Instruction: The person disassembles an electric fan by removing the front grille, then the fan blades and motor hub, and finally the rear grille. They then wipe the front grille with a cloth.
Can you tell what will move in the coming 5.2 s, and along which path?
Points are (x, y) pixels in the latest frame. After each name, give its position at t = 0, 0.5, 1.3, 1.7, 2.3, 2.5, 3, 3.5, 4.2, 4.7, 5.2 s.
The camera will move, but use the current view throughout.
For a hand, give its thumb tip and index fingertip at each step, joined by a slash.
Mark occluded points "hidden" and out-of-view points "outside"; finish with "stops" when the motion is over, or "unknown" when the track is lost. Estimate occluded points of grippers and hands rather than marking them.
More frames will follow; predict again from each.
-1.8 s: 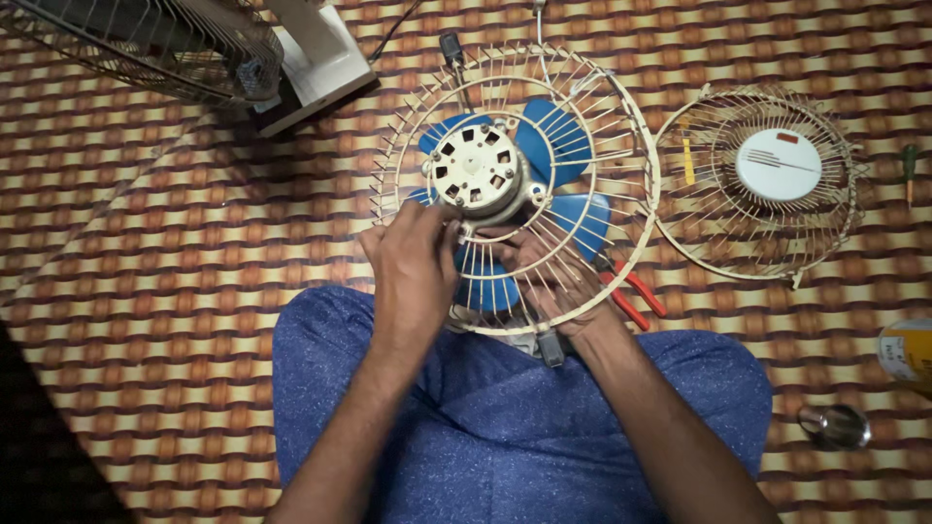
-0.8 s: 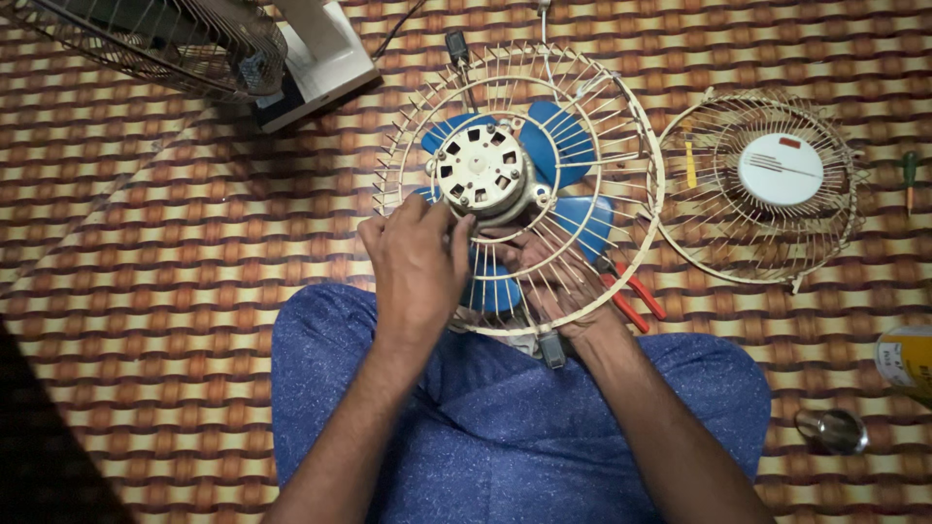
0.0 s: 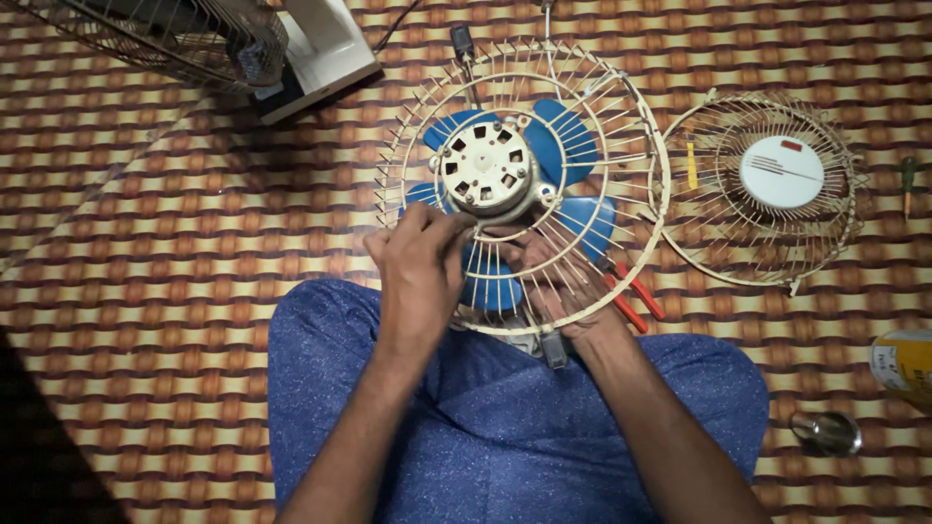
fan motor with blue blades: (494, 179) (494, 185) (492, 187) (513, 194) (504, 193) (507, 196) (504, 197) stops
large cream rear fan grille: (521, 186) (519, 191) (510, 192) (524, 207) (513, 208) stops
left hand: (468, 235)/(473, 221) (474, 237)/(469, 226) (466, 234)/(455, 227) (473, 235)/(467, 234) (470, 237)/(462, 234) (475, 239)/(456, 233) (480, 237)/(465, 236) (471, 241)/(465, 243) stops
right hand: (533, 254)/(509, 209) (533, 247)/(510, 210) (547, 242)/(512, 206) (570, 252)/(545, 225) (556, 244)/(528, 221) (560, 245)/(531, 227) (549, 245)/(519, 208) (548, 251)/(524, 219) (545, 246)/(522, 213) (545, 258)/(516, 209) (547, 249)/(519, 210)

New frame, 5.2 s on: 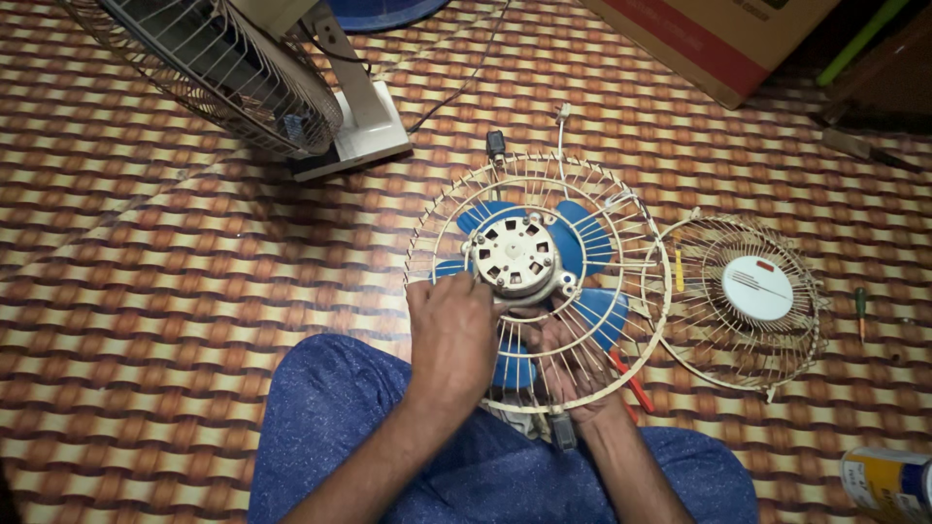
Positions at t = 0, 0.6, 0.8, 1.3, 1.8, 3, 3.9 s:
left hand: (499, 309)/(487, 306) (493, 303)/(489, 297) (491, 309)/(488, 300) (478, 307)/(491, 297) (498, 309)/(489, 305) (490, 305)/(493, 301) (487, 310)/(502, 299)
right hand: (561, 318)/(535, 280) (559, 333)/(539, 297) (562, 328)/(560, 319) (559, 330)/(542, 286) (556, 332)/(548, 319) (546, 336)/(540, 321) (562, 322)/(540, 287)

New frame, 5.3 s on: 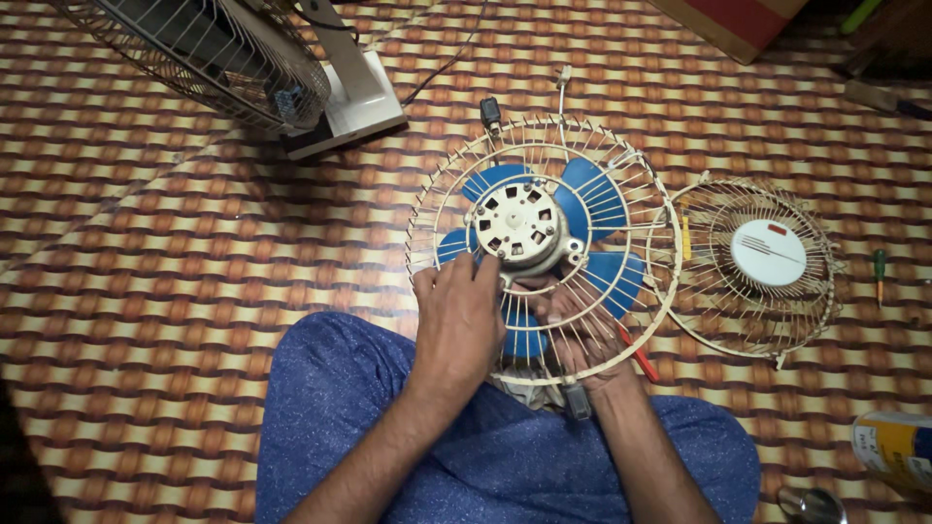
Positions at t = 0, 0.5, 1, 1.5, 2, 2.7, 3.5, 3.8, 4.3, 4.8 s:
fan motor with blue blades: (524, 236) (525, 237) (524, 234) (527, 233) (522, 234) (525, 237) (544, 243) stops
left hand: (488, 296)/(494, 272) (494, 286)/(495, 281) (490, 289)/(495, 278) (493, 293)/(504, 279) (492, 296)/(502, 272) (471, 268)/(466, 276) (420, 289)/(423, 291) (419, 281)/(429, 289) (480, 242)/(503, 237) (543, 257)/(510, 209)
right hand: (563, 299)/(556, 304) (566, 292)/(545, 270) (569, 288)/(542, 264) (568, 290)/(547, 255) (569, 297)/(547, 264) (562, 304)/(547, 259) (579, 287)/(564, 252) (577, 296)/(561, 257) (581, 276)/(559, 259) (571, 299)/(558, 259)

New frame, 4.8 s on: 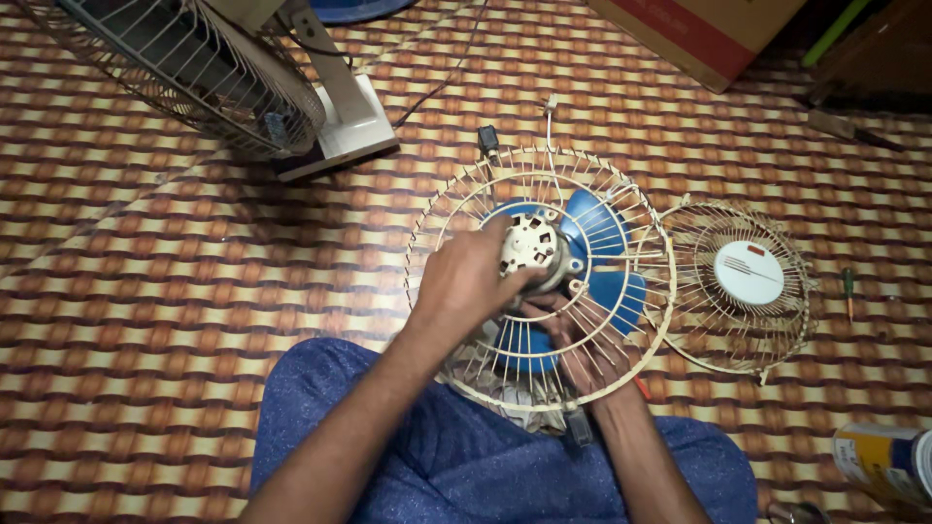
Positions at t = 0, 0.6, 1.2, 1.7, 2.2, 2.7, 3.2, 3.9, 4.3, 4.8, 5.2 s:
fan motor with blue blades: (533, 258) (543, 257) (534, 262) (536, 257) (537, 260) (534, 272) (535, 280) (525, 268) (518, 273) (530, 266) (550, 268)
white power cord: hidden hidden hidden hidden hidden hidden hidden hidden (443, 364) (394, 344) (509, 232)
left hand: (538, 276)/(504, 228) (539, 302)/(508, 235) (521, 295)/(502, 243) (526, 290)/(510, 221) (522, 292)/(510, 232) (522, 296)/(508, 245) (526, 291)/(517, 253) (471, 411)/(452, 380) (448, 397)/(453, 400) (387, 361)/(386, 365) (537, 227)/(513, 226)
right hand: (565, 316)/(550, 275) (579, 302)/(553, 274) (569, 316)/(550, 276) (580, 318)/(564, 306) (601, 307)/(602, 309) (530, 320)/(571, 239) (506, 293)/(550, 230) (497, 300)/(547, 222) (498, 296)/(550, 222) (498, 291)/(551, 223) (522, 287)/(568, 226)

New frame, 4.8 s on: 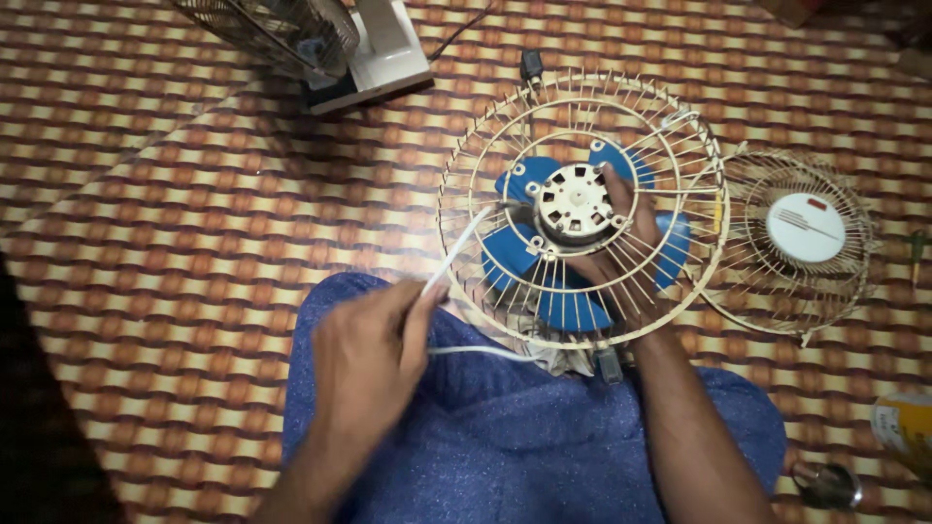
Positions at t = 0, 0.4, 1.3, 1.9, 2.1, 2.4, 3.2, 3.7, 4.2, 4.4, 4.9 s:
fan motor with blue blades: (577, 215) (597, 220) (677, 199) (740, 199) (772, 200) (796, 219) (788, 239) (802, 239) (810, 242) (819, 248) (819, 247)
white power cord: (438, 277) (563, 168) (430, 225) (442, 232) (443, 226) (442, 234) (425, 239) (477, 141) (495, 164) (497, 165) (614, 176)
left hand: (432, 291)/(429, 297) (595, 161)/(568, 161) (472, 271)/(440, 247) (461, 286)/(452, 292) (458, 282)/(443, 283) (458, 285)/(449, 278) (429, 278)/(430, 289) (488, 191)/(475, 210) (527, 223)/(501, 228) (529, 224)/(501, 230) (656, 220)/(635, 219)
right hand: (541, 241)/(603, 170) (565, 240)/(621, 176) (646, 217)/(720, 158) (706, 198)/(805, 148) (727, 214)/(841, 155) (749, 222)/(868, 174) (752, 249)/(841, 217) (760, 247)/(867, 202) (779, 249)/(874, 217) (795, 254)/(887, 217) (787, 255)/(887, 217)

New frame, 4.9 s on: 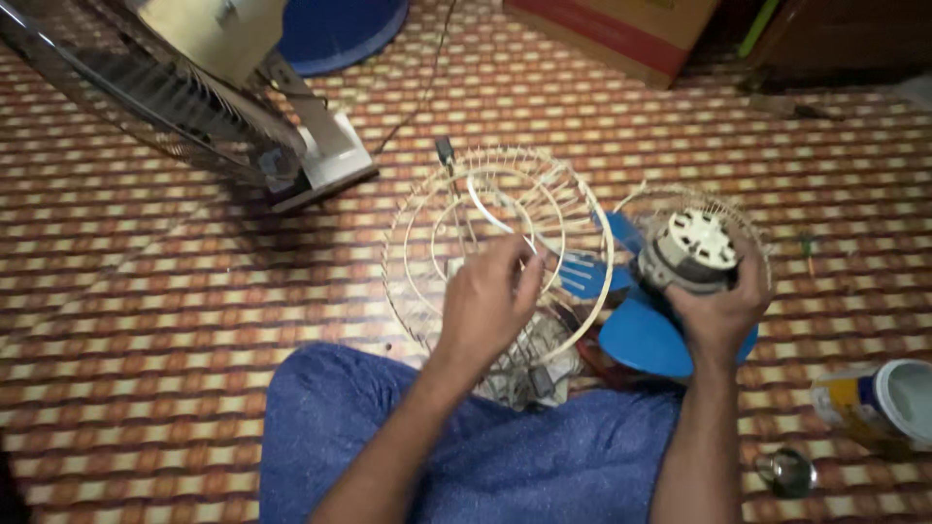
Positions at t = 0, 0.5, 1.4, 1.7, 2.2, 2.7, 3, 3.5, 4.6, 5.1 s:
fan motor with blue blades: (686, 262) (704, 260) (700, 295) (714, 346) (694, 362) (696, 364) (700, 367) (677, 377) (682, 380) (688, 384)
white power cord: (507, 230) (487, 236) (420, 298) (419, 290) (419, 290) (419, 290) (419, 290) (419, 290) (350, 350) (364, 344)
left hand: (538, 261)/(524, 263) (524, 290)/(501, 278) (548, 417)/(542, 414) (616, 406)/(607, 402) (569, 365)/(572, 390) (592, 381)/(595, 384) (592, 390)/(597, 397) (511, 419)/(497, 393) (400, 415)/(388, 412) (468, 388)/(469, 390)
right hand: (666, 272)/(724, 231) (676, 281)/(739, 220) (677, 306)/(736, 266) (696, 358)/(747, 310) (670, 395)/(739, 334) (672, 346)/(744, 354) (676, 354)/(759, 335) (645, 371)/(710, 329) (652, 377)/(715, 335) (656, 375)/(721, 348)

